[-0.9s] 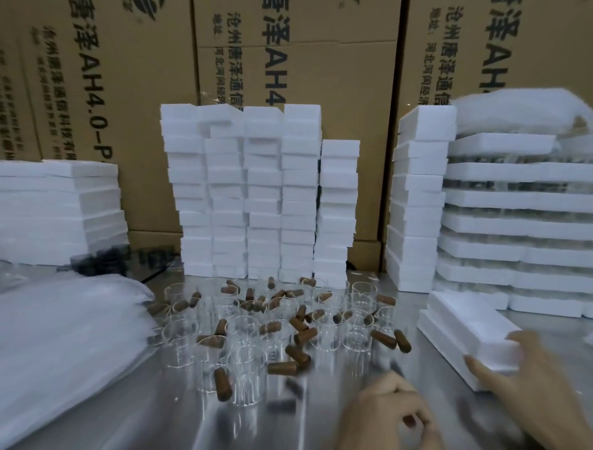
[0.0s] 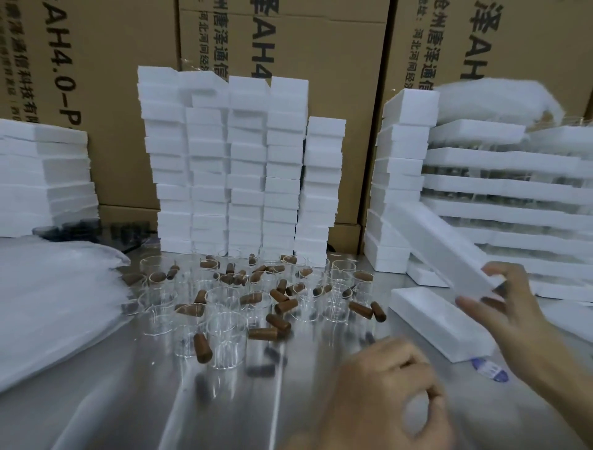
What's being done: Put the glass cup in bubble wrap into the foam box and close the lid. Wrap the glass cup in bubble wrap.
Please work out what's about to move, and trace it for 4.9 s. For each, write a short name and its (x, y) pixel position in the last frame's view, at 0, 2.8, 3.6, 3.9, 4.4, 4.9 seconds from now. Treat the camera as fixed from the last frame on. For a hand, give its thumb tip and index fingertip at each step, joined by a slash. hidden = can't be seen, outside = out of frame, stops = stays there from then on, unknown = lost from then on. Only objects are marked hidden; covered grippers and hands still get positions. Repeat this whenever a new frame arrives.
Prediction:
white foam box base: (443, 247) (409, 390) (411, 388) (411, 385) (431, 370) (451, 378)
bubble wrap pouch: hidden (70, 243) (113, 294) (153, 281) (365, 386) outside
left hand: (424, 387)/(424, 395) (126, 258)/(108, 253) (123, 292)/(133, 288) (156, 235)/(161, 243) (379, 313)/(366, 329) outside/(374, 350)
right hand: (457, 301)/(482, 275) (407, 373)/(427, 382) (413, 346)/(433, 370) (412, 345)/(438, 373) (429, 345)/(452, 365) (464, 354)/(489, 383)

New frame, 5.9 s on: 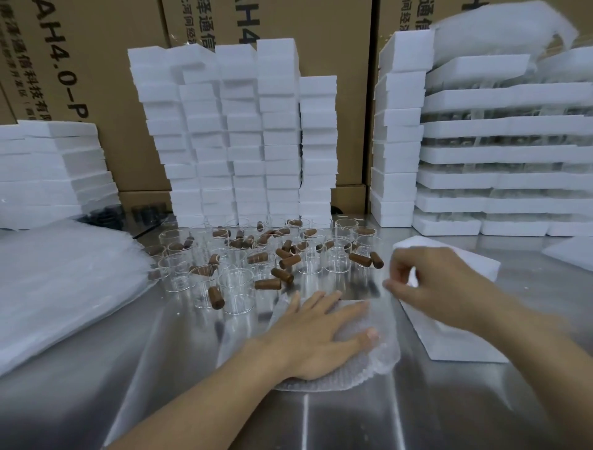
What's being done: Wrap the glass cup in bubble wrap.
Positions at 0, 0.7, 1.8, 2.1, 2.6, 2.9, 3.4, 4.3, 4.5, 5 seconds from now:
bubble wrap pouch: (334, 351) (318, 347) (329, 339) stops
glass cup with wooden handle: (239, 291) (235, 293) (322, 264) (335, 248) (337, 210) (331, 213) (334, 211) (341, 203) (335, 211) (341, 212)
left hand: (374, 331)/(368, 297) (260, 293)/(242, 268) (332, 282)/(330, 236) (339, 269)/(331, 214) (333, 237)/(308, 194) (330, 238)/(308, 194) (327, 237)/(306, 192) (346, 240)/(313, 177) (344, 237)/(308, 182) (346, 241)/(318, 183)
right hand: (384, 282)/(399, 286) (365, 367)/(360, 352) (348, 264)/(352, 255) (360, 252)/(363, 277) (354, 238)/(342, 251) (349, 241)/(341, 249) (350, 239)/(343, 249) (368, 225)/(342, 247) (358, 232)/(331, 259) (353, 237)/(323, 258)

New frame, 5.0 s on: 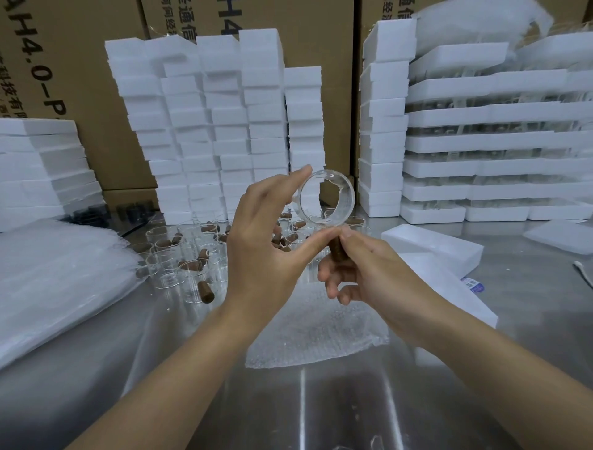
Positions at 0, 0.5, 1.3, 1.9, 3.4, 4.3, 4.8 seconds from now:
bubble wrap pouch: (319, 326) (319, 326) (319, 326) (319, 326) (319, 326) (302, 330) (296, 319)
glass cup with wooden handle: (326, 199) (325, 200) (322, 210) (348, 216) (325, 236) (370, 222) (353, 222)
left hand: (333, 227)/(303, 171) (328, 227)/(298, 170) (342, 235)/(306, 191) (332, 234)/(286, 163) (317, 255)/(323, 210) (328, 295)/(327, 297) (334, 279)/(319, 294)
right hand: (340, 224)/(311, 246) (340, 222)/(313, 243) (354, 234)/(352, 187) (346, 238)/(363, 183) (354, 241)/(356, 257) (386, 237)/(381, 254) (374, 237)/(375, 249)

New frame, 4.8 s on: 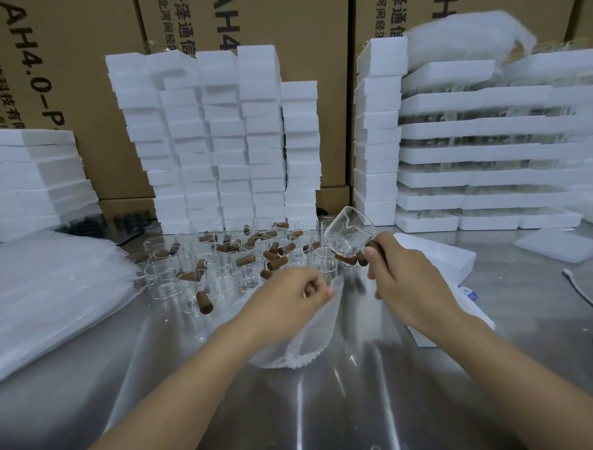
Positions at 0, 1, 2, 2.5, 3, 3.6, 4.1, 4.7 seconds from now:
bubble wrap pouch: (295, 329) (330, 301) (338, 261) (361, 283) (331, 254) (321, 243) (314, 237) (312, 254)
glass cup with wooden handle: (349, 233) (331, 268) (314, 255) (321, 256) (300, 246) (293, 245) (299, 242) (312, 257)
left hand: (332, 289)/(317, 304) (334, 252)/(327, 268) (316, 237)/(295, 209) (341, 253)/(318, 220) (309, 223)/(302, 228) (304, 228)/(304, 226) (314, 223)/(312, 227) (320, 236)/(329, 251)
right hand: (370, 247)/(371, 259) (339, 275)/(348, 283) (334, 275)/(322, 270) unknown

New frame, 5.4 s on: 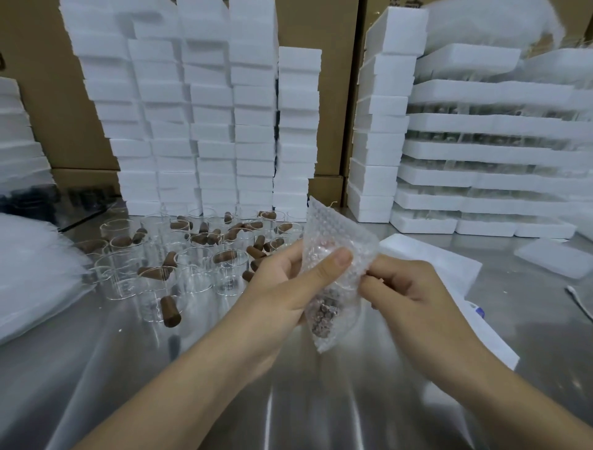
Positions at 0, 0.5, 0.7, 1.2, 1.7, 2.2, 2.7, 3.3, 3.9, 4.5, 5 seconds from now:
white foam box base: (484, 339) (484, 339) (484, 339) (484, 339) (449, 344) (323, 343) (330, 344) (355, 366) stops
white foam box lid: (437, 261) (437, 261) (437, 261) (437, 261) (437, 261) (437, 261) (437, 261) (437, 261) (437, 261) (453, 227) (375, 257)
bubble wrap pouch: (335, 269) (346, 297) (338, 300) (337, 308) (314, 264) (311, 264) (319, 292) (322, 302) (322, 307) (327, 311) (326, 328)
glass cup with wooden handle: (330, 274) (343, 282) (335, 283) (335, 294) (304, 263) (301, 265) (313, 292) (315, 302) (315, 306) (319, 311) (318, 324)
left hand: (347, 256)/(349, 250) (352, 256)/(357, 236) (337, 245)/(344, 237) (340, 253)/(343, 249) (318, 259)/(308, 241) (332, 268)/(302, 238) (338, 310)/(306, 265) (330, 303)/(324, 264) (333, 298)/(334, 278) (339, 297)/(345, 265) (298, 233)/(296, 228)
right hand: (351, 272)/(331, 280) (365, 277)/(371, 265) (356, 272)/(357, 270) (325, 308)/(343, 311) (387, 291)/(407, 287) (335, 339)/(323, 311) (349, 333)/(355, 316) (358, 294)/(354, 292) (345, 300)/(339, 291) (450, 259)/(454, 267) (429, 223)/(406, 239)

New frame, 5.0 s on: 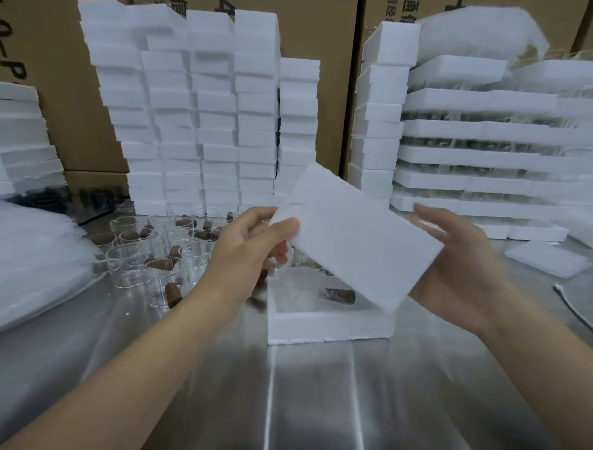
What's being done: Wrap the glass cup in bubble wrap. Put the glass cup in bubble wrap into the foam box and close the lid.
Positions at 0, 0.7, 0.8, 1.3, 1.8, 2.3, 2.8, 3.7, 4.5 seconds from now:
white foam box base: (331, 313) (331, 313) (331, 313) (331, 313) (331, 313) (330, 327) (332, 323) (370, 237) (387, 242)
white foam box lid: (356, 236) (349, 256) (348, 263) (336, 281) (334, 283) (333, 285) (337, 286) (367, 219) (397, 226)
left hand: (291, 222)/(291, 219) (310, 265)/(298, 220) (312, 277)/(300, 229) (296, 302)/(297, 253) (288, 310)/(291, 255) (286, 323)/(296, 250) (301, 343)/(315, 255) (302, 250)/(303, 222) (336, 301)/(336, 299)
right hand: (410, 213)/(389, 227) (391, 237)/(376, 241) (389, 238)/(376, 245) (376, 253)/(364, 265) (371, 257)/(357, 267) (369, 255)/(356, 269) (374, 255)/(356, 267) (420, 249)/(401, 216) (394, 262)/(418, 234)

